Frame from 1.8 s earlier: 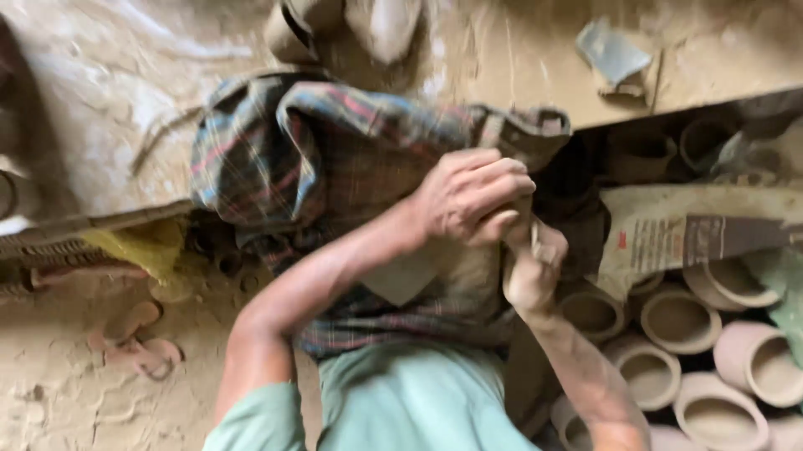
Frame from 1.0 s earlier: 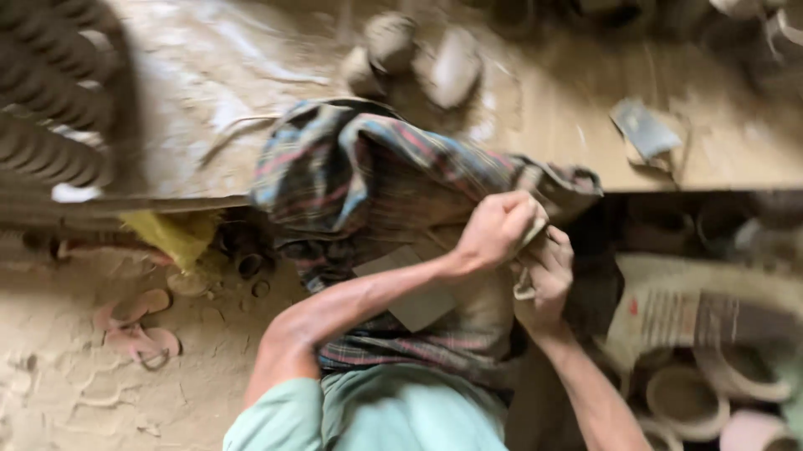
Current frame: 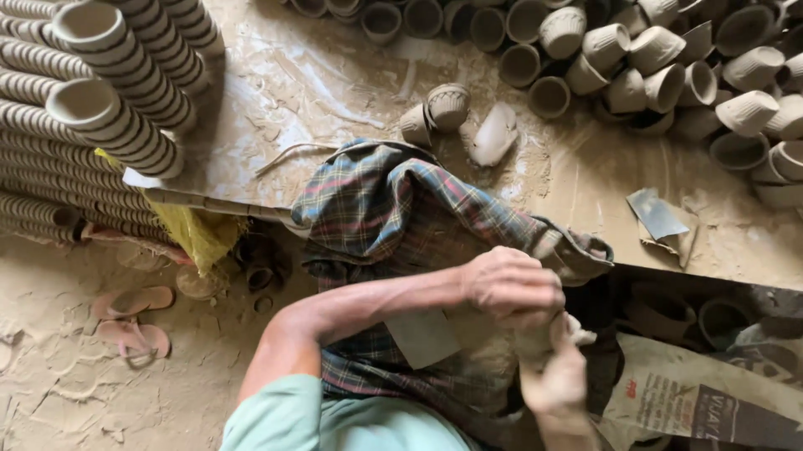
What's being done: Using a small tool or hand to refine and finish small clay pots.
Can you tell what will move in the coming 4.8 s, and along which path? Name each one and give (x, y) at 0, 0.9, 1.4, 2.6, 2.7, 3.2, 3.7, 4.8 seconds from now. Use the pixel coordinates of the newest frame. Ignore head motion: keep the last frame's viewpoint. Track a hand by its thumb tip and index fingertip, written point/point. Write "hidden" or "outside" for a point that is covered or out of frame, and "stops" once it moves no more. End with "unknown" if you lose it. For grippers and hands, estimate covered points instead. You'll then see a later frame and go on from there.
small clay cup: (534, 316) (544, 299) (538, 309) (540, 317) (542, 316) (545, 314) (552, 306) (518, 294)
clay-stained wiping rag: (557, 336) (552, 330) (552, 330) (549, 343) (546, 347) (551, 342) (541, 342) (598, 345)
left hand: (547, 315)/(555, 302) (561, 274)/(551, 268) (550, 309)/(559, 293) (554, 298)/(564, 285) (552, 317)/(568, 297) (559, 306)/(564, 297) (568, 288)/(559, 289) (526, 262)/(539, 279)
right hand: (565, 320)/(559, 332) (533, 307)/(539, 295) (562, 314)/(554, 314) (547, 330)/(528, 341) (541, 326)/(526, 327) (524, 330)/(526, 327) (516, 337)/(526, 323) (604, 343)/(586, 313)

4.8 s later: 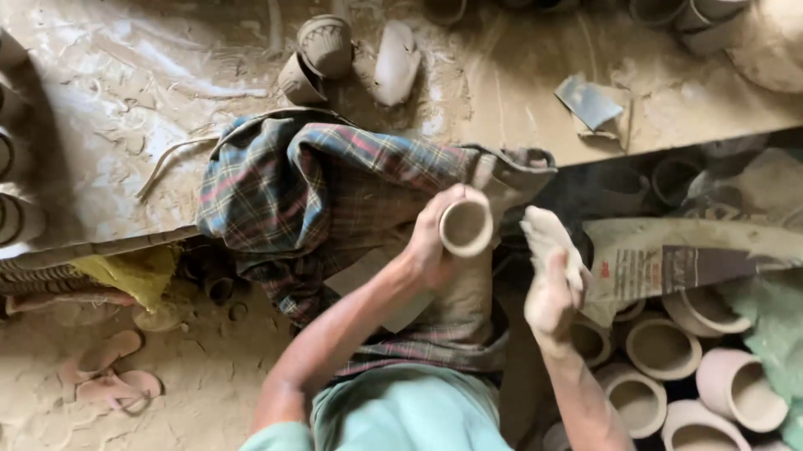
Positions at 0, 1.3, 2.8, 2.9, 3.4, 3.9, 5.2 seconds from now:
small clay cup: (465, 225) (472, 226) (490, 225) (489, 230) (461, 208) (487, 217) (482, 224)
clay-stained wiping rag: (555, 251) (478, 258) (512, 245) (510, 250) (526, 247) (501, 253) (512, 234)
left hand: (464, 190)/(482, 202) (470, 198)/(485, 215) (492, 206)/(498, 216) (491, 206)/(497, 214) (459, 175)/(478, 194) (481, 194)/(496, 200) (485, 188)/(496, 208)
right hand: (559, 247)/(536, 221) (460, 265)/(459, 252) (463, 267)/(464, 247) (461, 265)/(468, 241) (528, 252)/(511, 226) (473, 251)/(472, 230) (495, 254)/(485, 253)

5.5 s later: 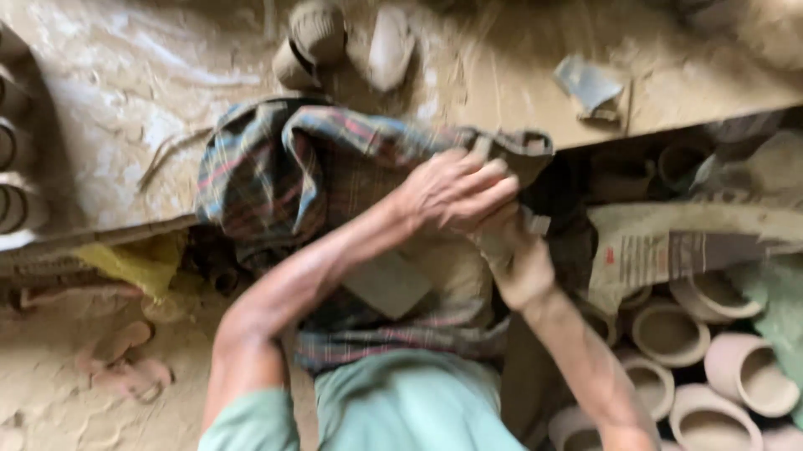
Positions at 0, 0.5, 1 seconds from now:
small clay cup: (484, 210) (441, 203) (365, 238)
clay-stained wiping rag: (507, 238) (522, 231) (509, 229)
left hand: (501, 189)/(503, 175) (444, 174)/(456, 183) (328, 213)/(366, 213)
right hand: (502, 230)/(492, 230) (546, 215)/(508, 202) (532, 217)/(501, 201)

